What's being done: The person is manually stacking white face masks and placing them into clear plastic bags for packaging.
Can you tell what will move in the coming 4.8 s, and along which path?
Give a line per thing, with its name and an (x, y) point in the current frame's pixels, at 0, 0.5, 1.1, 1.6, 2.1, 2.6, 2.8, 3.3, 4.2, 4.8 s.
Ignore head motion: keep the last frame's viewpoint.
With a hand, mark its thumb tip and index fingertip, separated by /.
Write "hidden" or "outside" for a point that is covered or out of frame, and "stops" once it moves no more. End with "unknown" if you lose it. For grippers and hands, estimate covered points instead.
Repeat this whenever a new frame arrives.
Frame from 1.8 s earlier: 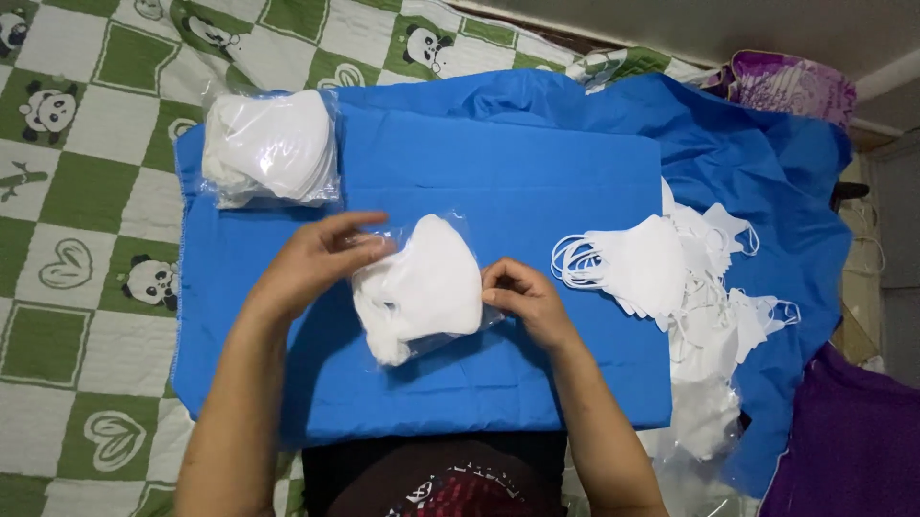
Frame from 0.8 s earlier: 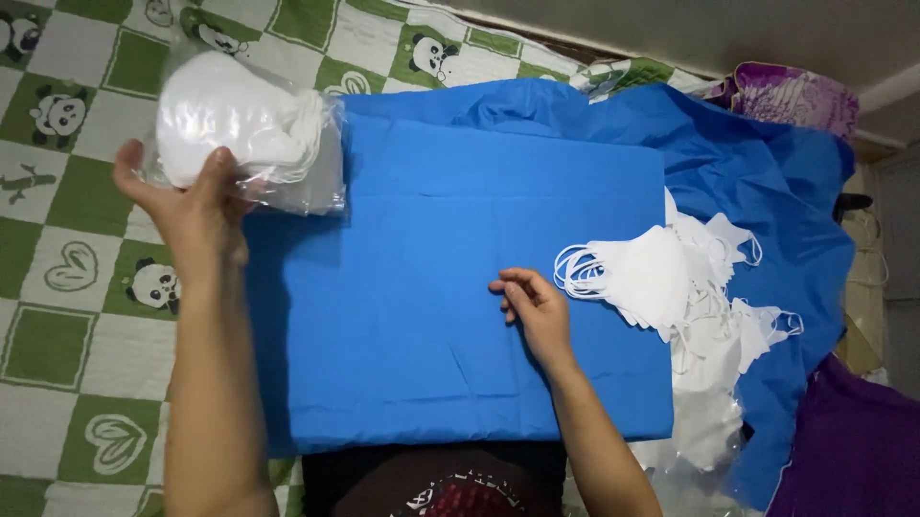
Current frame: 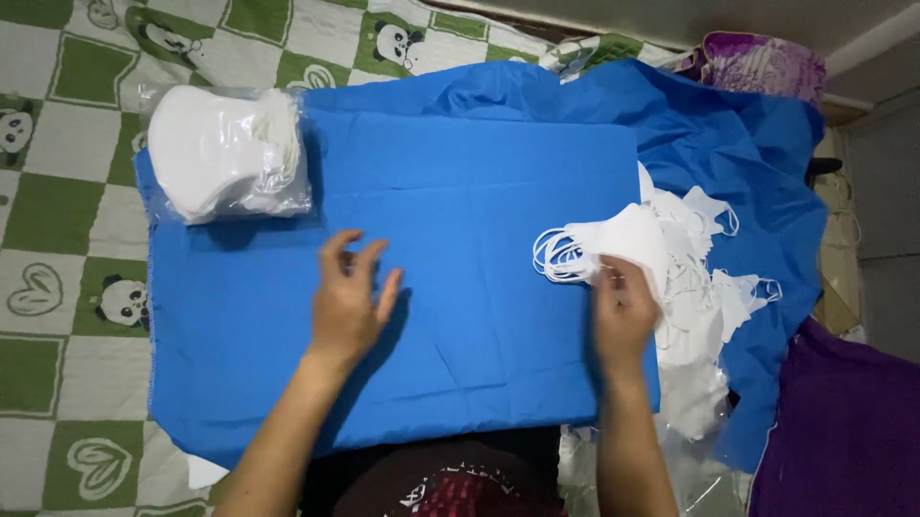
white face mask: (621, 244) (621, 244) (619, 256) (532, 257) (462, 231) (464, 225) (464, 225) (464, 225) (464, 225) hidden
white face mask: hidden hidden hidden (622, 254) (622, 254) (622, 254) (622, 254) (610, 249) (523, 259) (461, 231)
left hand: (363, 253)/(330, 225) (431, 276)/(434, 260) (431, 278)/(434, 263) (470, 284)/(465, 232) (398, 221)/(396, 213) (398, 223)/(395, 213) (397, 223)/(395, 213) (395, 224)/(394, 212) (472, 297)/(471, 238) (396, 228)/(394, 208)
right hand: (559, 287)/(553, 277) (626, 280)/(651, 267) (640, 273)/(651, 267) (563, 264)/(582, 234) (490, 246)/(488, 222) (612, 264)/(643, 249) (613, 262)/(651, 246) (613, 255)/(649, 246) (558, 260)/(568, 230) (487, 228)/(492, 198)

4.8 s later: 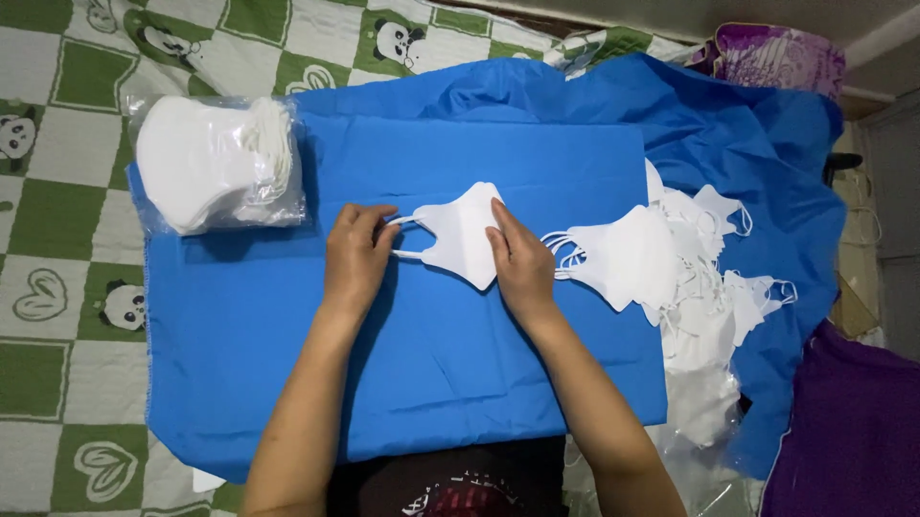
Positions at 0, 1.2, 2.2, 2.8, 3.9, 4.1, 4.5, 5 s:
white face mask: (627, 257) (627, 257) (627, 257) (630, 251) (547, 266) (489, 240) (461, 235) (466, 237)
left hand: (398, 231)/(395, 211) (459, 392)/(454, 361) unknown
right hand: (490, 229)/(495, 199) (756, 353)/(780, 325) (807, 428)/(843, 404) (617, 268)/(666, 253) (586, 266)/(590, 260) (531, 235)/(538, 224) (496, 228)/(504, 206) (603, 223)/(618, 210)

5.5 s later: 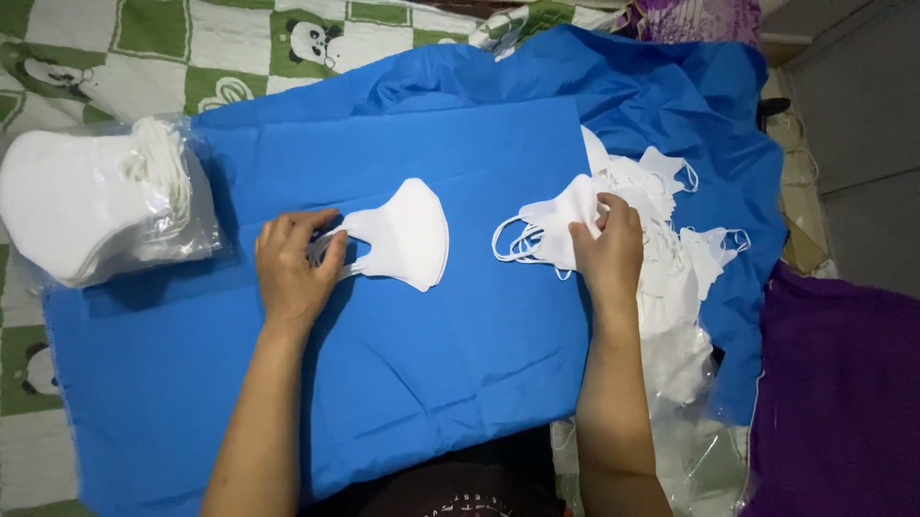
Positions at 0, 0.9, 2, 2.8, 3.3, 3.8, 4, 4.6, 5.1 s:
white face mask: (568, 220) (400, 235) (411, 229) (411, 229) (411, 229) hidden hidden hidden hidden
white face mask: hidden (592, 225) (592, 225) (575, 235) (440, 257) (401, 229) (401, 231) (411, 233) (411, 233)
left hand: (345, 230)/(335, 214) (343, 236)/(347, 218) (353, 235)/(344, 215) (359, 233)/(339, 208) (409, 307)/(394, 223) (335, 235)/(328, 213) (335, 239)/(327, 213) (364, 243)/(345, 209) (361, 235)/(340, 208)
right hand: (575, 228)/(604, 199) (438, 225)/(440, 193) (587, 241)/(621, 219) (607, 227)/(615, 229) (486, 235)/(492, 231) (438, 213)/(446, 189) (430, 218)/(437, 187) (580, 207)/(598, 187) (589, 232)/(621, 206)

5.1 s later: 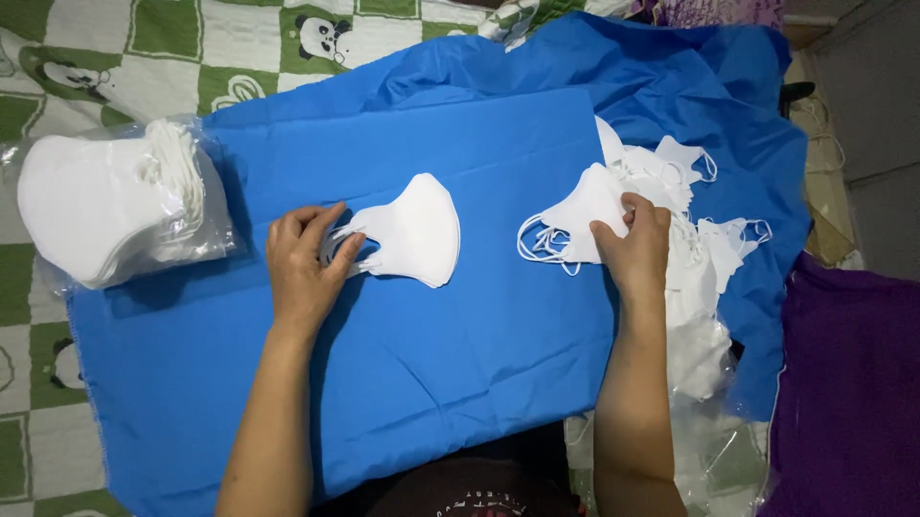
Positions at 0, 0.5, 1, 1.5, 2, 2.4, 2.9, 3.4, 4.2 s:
white face mask: (589, 213) (485, 253) (395, 235) (390, 235) (383, 229) (383, 229) (383, 229) (383, 229) hidden
white face mask: hidden (579, 217) (579, 217) (579, 217) (579, 217) (579, 217) (578, 215) (461, 246) (399, 230)
left hand: (365, 234)/(345, 207) (411, 299)/(377, 202) (348, 245)/(338, 215) (340, 238)/(346, 223) (354, 235)/(336, 211) (329, 220)/(321, 204) (337, 222)/(328, 209) (411, 305)/(391, 217) (343, 236)/(343, 219)
right hand: (595, 228)/(628, 201) (533, 255)/(525, 229) (447, 235)/(442, 203) (430, 234)/(433, 206) (582, 202)/(594, 181) (602, 222)/(629, 206) (605, 222)/(626, 204) (521, 242)/(523, 224) (438, 227)/(429, 201)

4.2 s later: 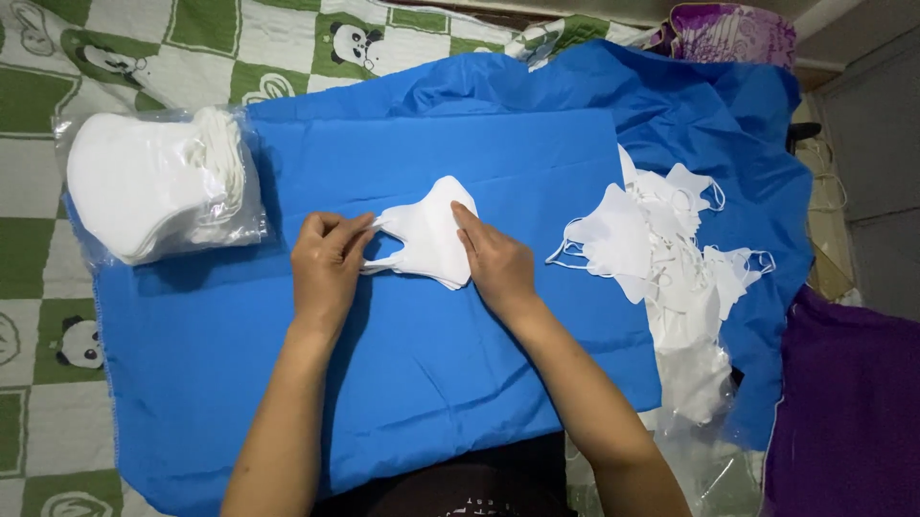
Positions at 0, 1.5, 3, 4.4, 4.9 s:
white face mask: (430, 231) (443, 216) hidden hidden hidden
white face mask: (609, 234) (503, 260) (414, 224) (414, 224) hidden
white face mask: hidden (626, 249) (616, 247) (469, 251) (446, 227)
left hand: (370, 234)/(371, 217) (447, 320)/(417, 207) (379, 226)/(358, 205) (405, 263)/(408, 244) (351, 227)/(365, 244)
right hand: (463, 232)/(456, 206) (542, 271)/(529, 243) (640, 241)/(674, 228) (510, 243)/(521, 209) (479, 241)/(466, 240)

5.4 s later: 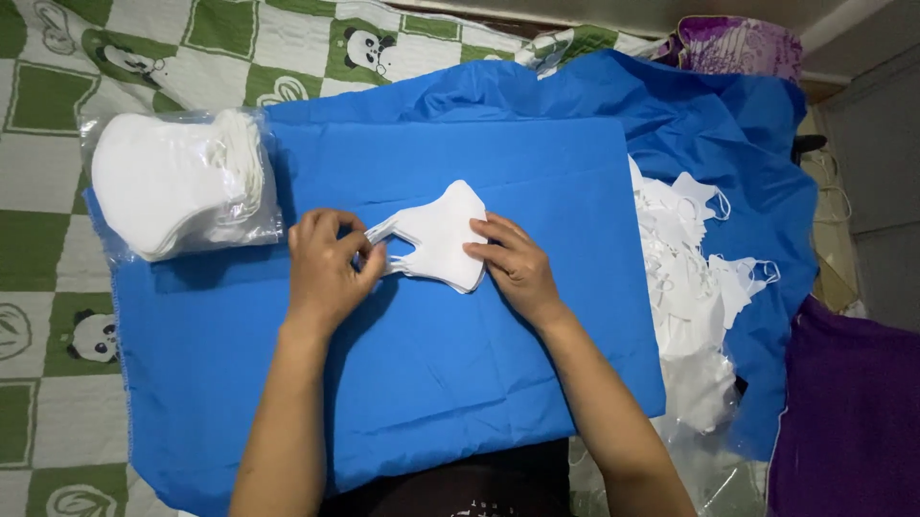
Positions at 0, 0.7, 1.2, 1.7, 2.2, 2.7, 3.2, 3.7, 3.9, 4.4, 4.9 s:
bunch of loose white masks: hidden (693, 301) (693, 301) (680, 283) (750, 255) (608, 218) (617, 228) stops
white face mask: hidden hidden hidden hidden hidden hidden (641, 235) (641, 235) (629, 234) (715, 271) (467, 252)
left hand: (374, 248)/(364, 263) (388, 241)/(382, 204) (392, 236)/(391, 218) (383, 240)/(388, 217) (378, 241)/(383, 220) (379, 242)/(387, 221) (371, 243)/(378, 222) (383, 242)/(368, 203) (385, 240)/(366, 203) (389, 245)/(368, 205) (411, 265)/(408, 241)
right hand: (480, 250)/(465, 246) (624, 238)/(620, 212) (626, 288)/(652, 265) (664, 300)/(667, 282) (795, 269)/(811, 231) (601, 204)/(608, 139) (634, 244)/(688, 185) (638, 242)/(679, 222) (623, 249)/(670, 229) (746, 282)/(768, 269) (515, 246)/(522, 229)

